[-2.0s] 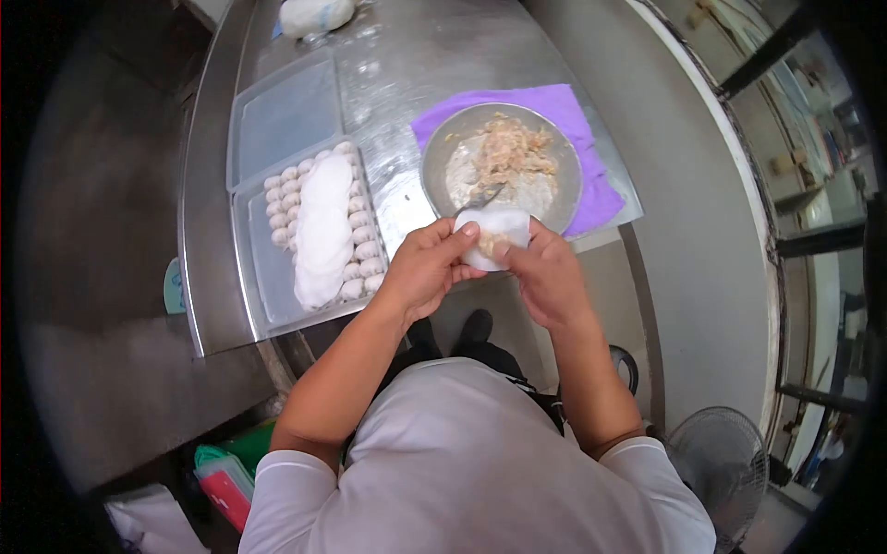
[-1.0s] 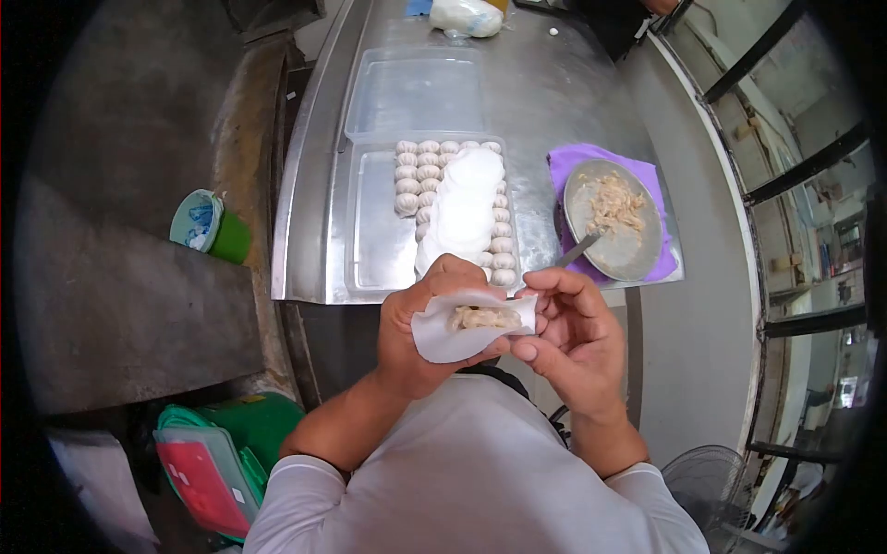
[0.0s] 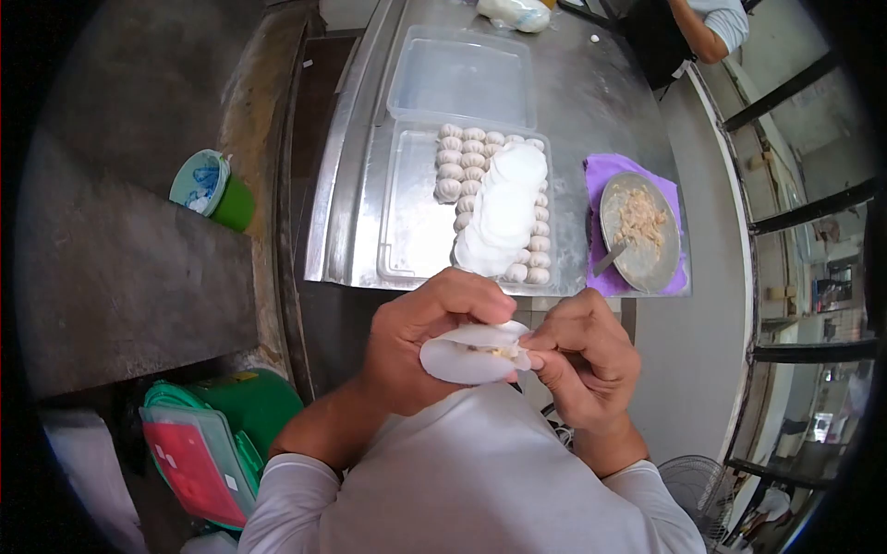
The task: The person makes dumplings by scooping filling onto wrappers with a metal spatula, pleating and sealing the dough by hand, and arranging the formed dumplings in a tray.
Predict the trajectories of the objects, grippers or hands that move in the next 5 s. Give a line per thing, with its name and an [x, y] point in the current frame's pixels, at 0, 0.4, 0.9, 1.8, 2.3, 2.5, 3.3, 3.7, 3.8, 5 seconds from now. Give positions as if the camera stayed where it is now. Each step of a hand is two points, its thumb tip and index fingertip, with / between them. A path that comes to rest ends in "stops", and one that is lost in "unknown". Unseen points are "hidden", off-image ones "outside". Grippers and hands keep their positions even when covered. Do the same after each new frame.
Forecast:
white pleated dumpling: [478, 353] [476, 340] [496, 340] [543, 326] [614, 300] [625, 290] [540, 247] [509, 243] [501, 245] [448, 199]
left hand: [515, 380]/[511, 333] [505, 372]/[497, 319] [512, 366]/[514, 323] [541, 339]/[534, 309] [613, 297]/[615, 280] [625, 284]/[629, 267] [544, 247]/[545, 224] [519, 257]/[520, 220] [511, 257]/[511, 221] [447, 212]/[455, 192]
right hand: [524, 357]/[523, 340] [512, 354]/[516, 338] [524, 348]/[527, 331] [552, 332]/[561, 319] [626, 303]/[629, 288] [637, 285]/[637, 274] [568, 237]/[564, 245] [532, 228]/[530, 254] [524, 229]/[523, 254] [487, 194]/[490, 193]

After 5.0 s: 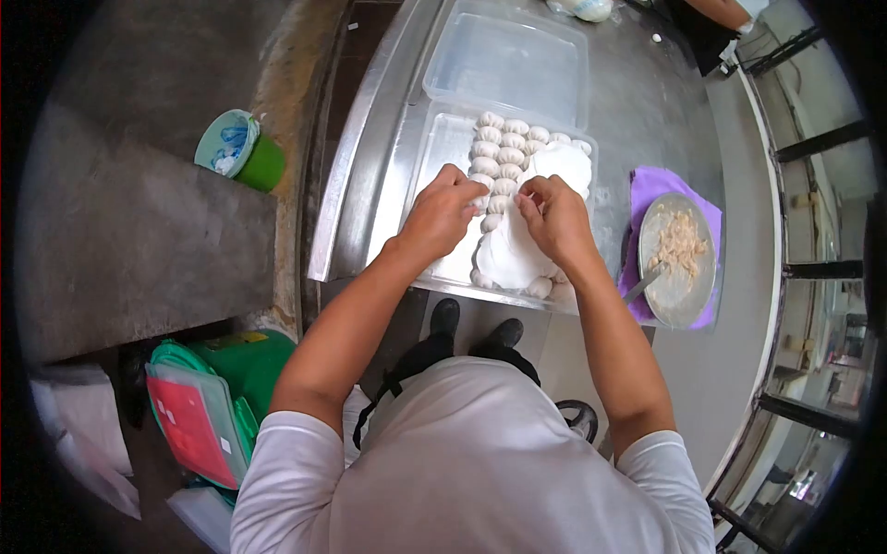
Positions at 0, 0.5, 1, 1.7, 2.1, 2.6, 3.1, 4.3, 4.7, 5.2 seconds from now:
white dumpling wrapper / dumpling: hidden hidden hidden hidden [533, 225] [586, 200] [617, 245] [679, 344] stops
metal spatula: [642, 285] [642, 285] [642, 285] [642, 285] [642, 285] [642, 285] hidden [687, 266] [684, 282] [676, 297]
left hand: [474, 212]/[486, 192] [479, 208]/[468, 186] [475, 220]/[458, 201] [474, 227]/[460, 215] [473, 230]/[464, 217] [472, 229]/[462, 218] [624, 235]/[620, 216] [684, 258]/[688, 257] [679, 270]/[685, 273] [668, 291]/[673, 293]
right hand: [521, 200]/[524, 199] [570, 205]/[574, 206] [534, 242]/[541, 233] [539, 238]/[536, 231] [530, 228]/[539, 220] [602, 180]/[597, 176] [660, 234]/[643, 227] [694, 342]/[684, 326] [700, 341]/[692, 327] [700, 341]/[693, 328]

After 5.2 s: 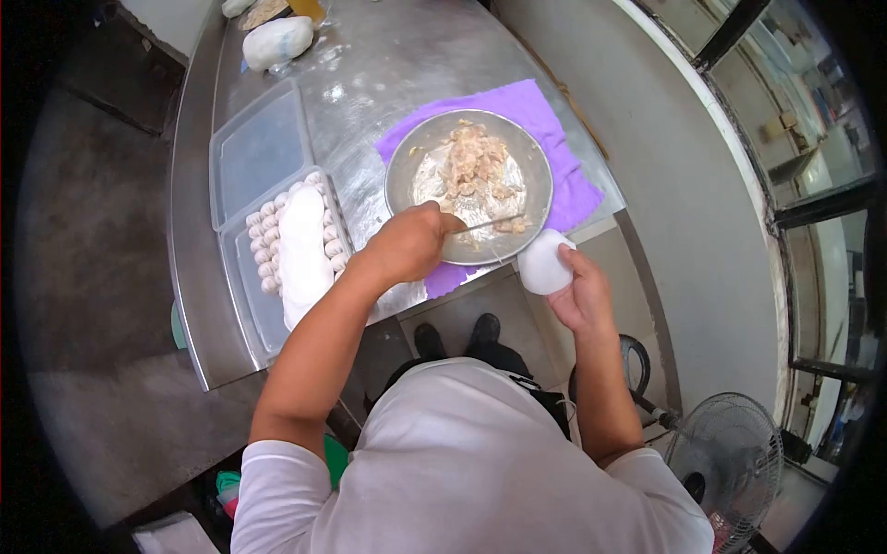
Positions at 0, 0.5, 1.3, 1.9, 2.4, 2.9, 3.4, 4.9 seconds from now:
white dumpling wrapper / dumpling: [545, 263] [545, 249] [552, 232] [524, 234] [515, 239] [509, 240] [488, 245] [232, 431]
metal spatula: [475, 227] [488, 247] [485, 249] [475, 239] [467, 241] [470, 248] [457, 214] [452, 222]
left hand: [440, 237]/[460, 229] [456, 275]/[471, 259] [429, 288]/[460, 264] [415, 280]/[442, 252] [399, 275]/[431, 247] [407, 277]/[438, 254] [451, 243]/[452, 222] [263, 447]/[234, 415]
right hand: [564, 246]/[546, 236] [569, 230]/[547, 221] [589, 213]/[550, 204] [560, 203]/[519, 199] [545, 204]/[506, 203] [536, 207]/[500, 207] [510, 216]/[482, 211] [245, 434]/[240, 421]

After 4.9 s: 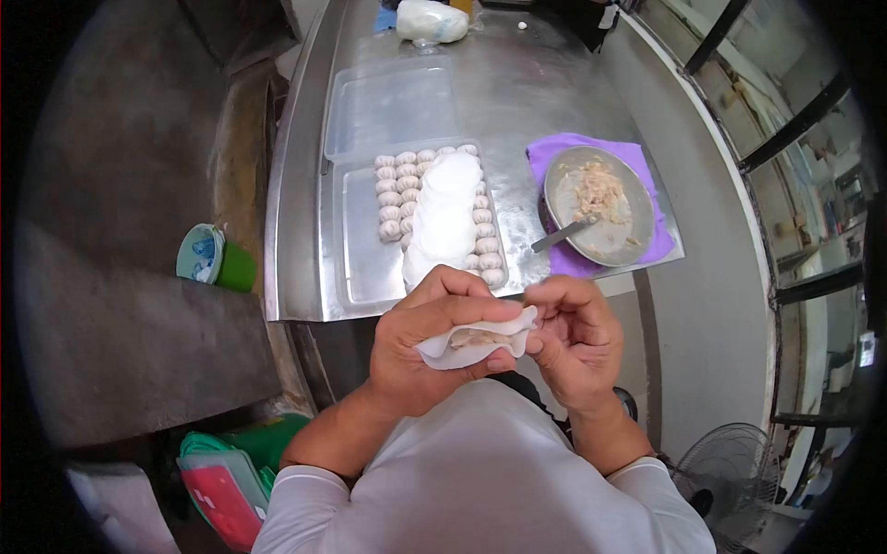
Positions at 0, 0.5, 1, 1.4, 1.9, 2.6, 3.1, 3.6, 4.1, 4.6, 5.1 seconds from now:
white dumpling wrapper / dumpling: [475, 339] [424, 350] [421, 334] [427, 326] [475, 322] [619, 271] [678, 245] [685, 239] [680, 249] [668, 256] [585, 244]
left hand: [512, 364]/[511, 310] [461, 378]/[447, 326] [449, 362]/[442, 323] [447, 350]/[436, 310] [480, 341]/[476, 301] [613, 275]/[611, 253] [674, 246]/[671, 234] [686, 241]/[681, 232] [645, 201]/[640, 188] [656, 230]/[666, 250] [588, 244]/[589, 224]
right hand: [539, 329]/[544, 310] [467, 360]/[466, 345] [463, 344]/[458, 331] [460, 339]/[463, 324] [495, 331]/[493, 316] [622, 282]/[627, 268] [684, 242]/[687, 231] [690, 240]/[690, 231] [686, 249]/[686, 243] [678, 254]/[679, 247] [619, 250]/[618, 245]

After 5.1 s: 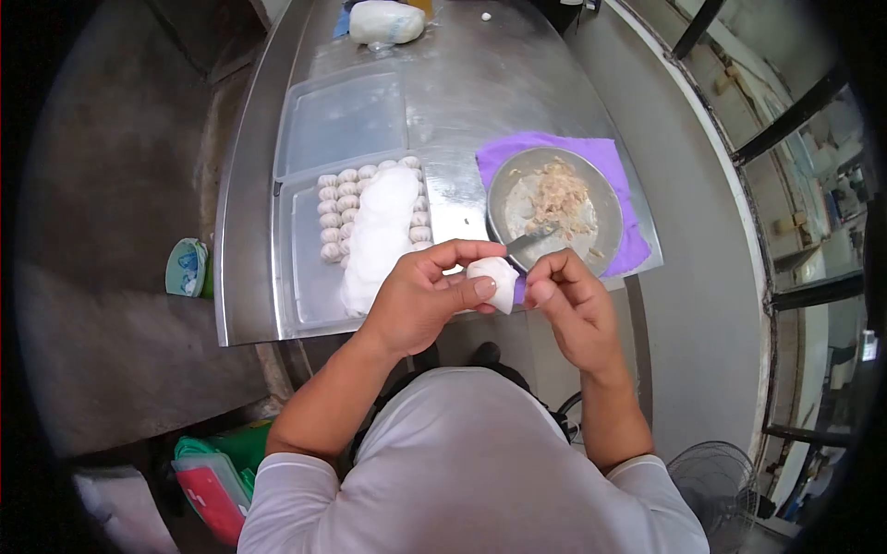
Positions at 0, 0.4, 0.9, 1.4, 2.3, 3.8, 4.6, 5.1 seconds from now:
white dumpling wrapper / dumpling: [492, 283] [419, 302] [350, 300] [321, 274] [331, 266] stops
round white dumpling wrapper: hidden hidden hidden hidden hidden hidden [377, 262] [560, 300]
left hand: [490, 285]/[503, 255] [410, 323]/[418, 277] [338, 317]/[341, 280] [320, 283]/[314, 263] [327, 276]/[311, 253] [294, 272]/[291, 265] [391, 276]/[397, 256] [501, 273]/[514, 247]
right hand: [527, 293]/[529, 285] [426, 282]/[435, 308] [352, 280]/[363, 303] [334, 263]/[342, 258] [383, 208]/[390, 201] [366, 255]/[356, 250] [415, 238]/[418, 238] [584, 278]/[551, 275]

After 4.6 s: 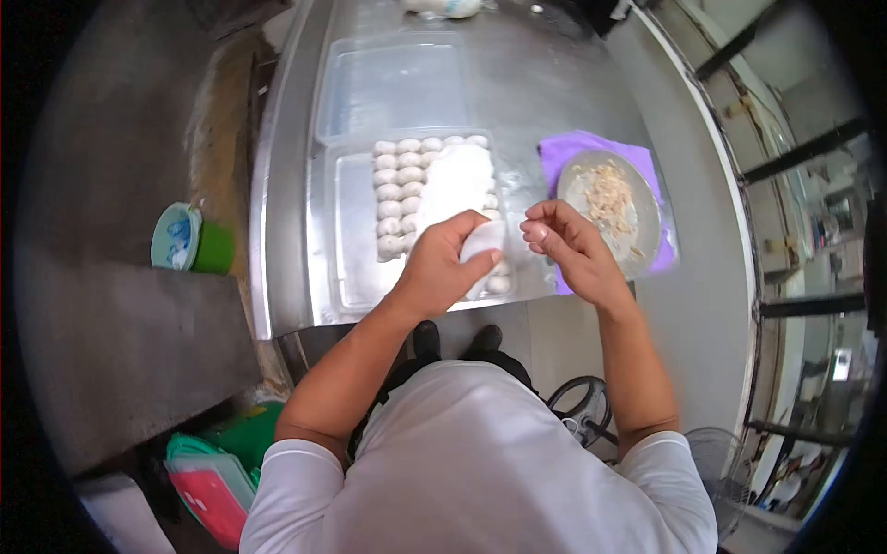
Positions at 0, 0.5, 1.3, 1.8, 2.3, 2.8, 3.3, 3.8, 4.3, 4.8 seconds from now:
round white dumpling wrapper: [482, 247] [631, 294] [642, 294] [649, 290] [651, 284] [658, 276] [654, 278] [659, 284] [657, 282] [654, 276]
metal spatula: [602, 240] [620, 238] [631, 218] [640, 237] [650, 253] [669, 277] [669, 276] [684, 282] [686, 275] [661, 253]
left hand: [501, 262]/[504, 241] [578, 265]/[587, 241] [592, 223]/[605, 210] [601, 242]/[608, 239] [604, 255]/[615, 249] [623, 295]/[636, 283] [622, 292]/[637, 281] [631, 290]/[652, 282] [635, 284]/[653, 277] [609, 271]/[627, 257]
right hand: [536, 226]/[530, 225] [651, 276]/[623, 270] [659, 283]/[642, 277] [667, 280]/[651, 275] [669, 275]/[654, 270] [674, 266]/[656, 257] [670, 268]/[651, 259] [680, 276]/[662, 267] [678, 269]/[656, 263] [671, 266]/[650, 260]

